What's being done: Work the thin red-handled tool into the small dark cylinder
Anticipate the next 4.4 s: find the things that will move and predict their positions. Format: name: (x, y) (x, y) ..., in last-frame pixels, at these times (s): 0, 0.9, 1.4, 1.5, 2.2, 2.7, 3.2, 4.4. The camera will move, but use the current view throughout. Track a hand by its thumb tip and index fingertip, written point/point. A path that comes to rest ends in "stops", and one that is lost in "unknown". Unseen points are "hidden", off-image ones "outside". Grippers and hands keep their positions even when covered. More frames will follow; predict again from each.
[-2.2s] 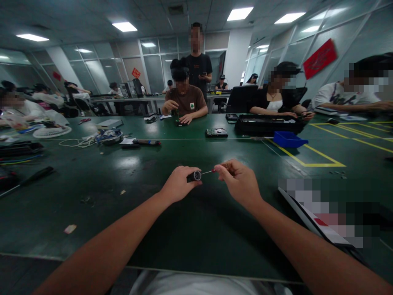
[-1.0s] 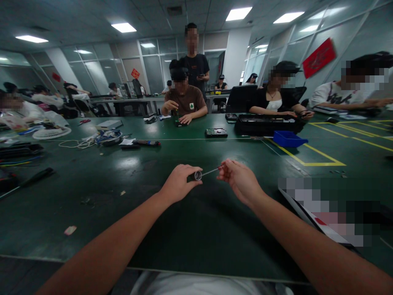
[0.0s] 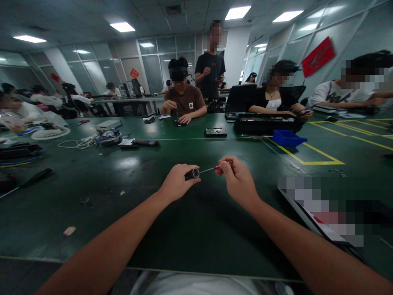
right hand: (222, 161)/(219, 164) (218, 164)/(214, 173) (220, 165)/(213, 163) (219, 166)/(216, 160) (222, 158)/(220, 163) (218, 166)/(215, 167) (220, 166)/(214, 162) (224, 158)/(221, 163)

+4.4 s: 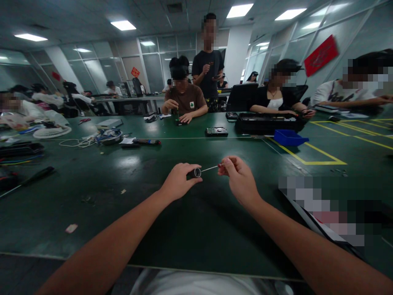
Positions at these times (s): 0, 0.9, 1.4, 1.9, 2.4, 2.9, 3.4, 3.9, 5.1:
right hand: (224, 158)/(221, 162) (222, 160)/(220, 163) (216, 164)/(216, 169) (219, 165)/(214, 164) (219, 163)/(218, 163) (224, 156)/(223, 162) (222, 158)/(219, 162) (217, 165)/(215, 166) (224, 157)/(222, 163)

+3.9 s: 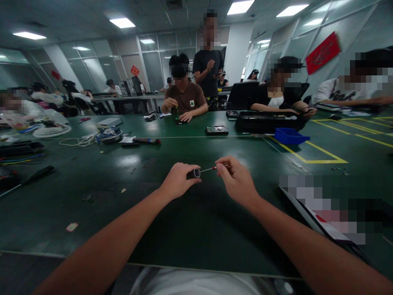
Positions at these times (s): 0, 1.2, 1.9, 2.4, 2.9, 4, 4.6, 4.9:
right hand: (218, 164)/(215, 165) (224, 155)/(222, 161) (219, 164)/(215, 164) (219, 163)/(217, 162) (219, 162)/(219, 160) (220, 158)/(217, 162) (218, 159)/(216, 163) (219, 163)/(216, 164)

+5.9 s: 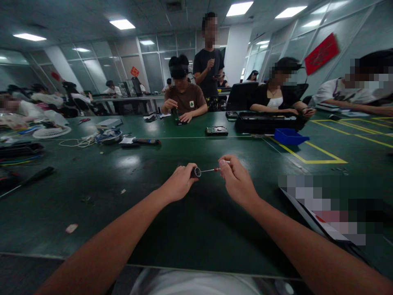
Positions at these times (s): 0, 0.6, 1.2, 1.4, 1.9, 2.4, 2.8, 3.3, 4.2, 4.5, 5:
small dark cylinder with silver rim: (195, 172) (195, 173) (191, 171) (192, 170) (193, 172) (194, 172) (192, 170) (194, 172) (192, 173) (189, 167) (198, 176)
thin red-handled screwdriver: (217, 170) (217, 167) (218, 166) (216, 166) (214, 167) (216, 167) (221, 164) (217, 165) (221, 165) (223, 162) (226, 161)
left hand: (196, 179)/(198, 172) (198, 180)/(201, 173) (188, 173)/(196, 167) (190, 174)/(196, 166) (195, 177)/(198, 170) (198, 179)/(200, 173) (193, 175)/(197, 167) (196, 177)/(200, 169) (194, 178)/(197, 172) (192, 171)/(194, 163) (205, 180)/(203, 175)
right hand: (221, 162)/(218, 163) (221, 159)/(218, 163) (224, 158)/(220, 161) (221, 159)/(216, 162) (218, 161)/(215, 166) (222, 161)/(220, 159) (226, 155)/(223, 160) (222, 158)/(218, 161) (225, 157)/(222, 162) (229, 155)/(225, 158) (233, 153)/(229, 157)

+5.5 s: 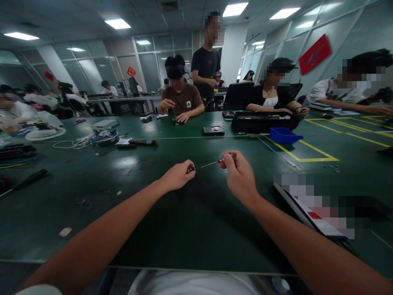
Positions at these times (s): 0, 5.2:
small dark cylinder with silver rim: (189, 170) (52, 172)
left hand: (194, 172)/(194, 170) (49, 169)/(48, 164)
right hand: (226, 154)/(221, 157) (219, 157)/(215, 163)

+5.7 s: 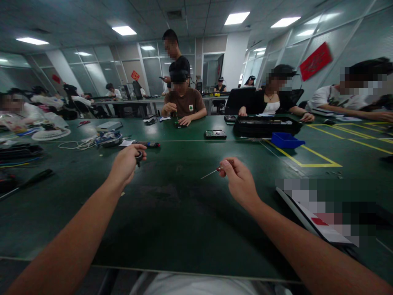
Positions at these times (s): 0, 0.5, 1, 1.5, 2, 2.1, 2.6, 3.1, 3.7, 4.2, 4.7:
small dark cylinder with silver rim: (138, 157) (193, 169) (194, 175) stops
left hand: (140, 154)/(145, 149) (198, 175)/(198, 162) (199, 181)/(202, 169) stops

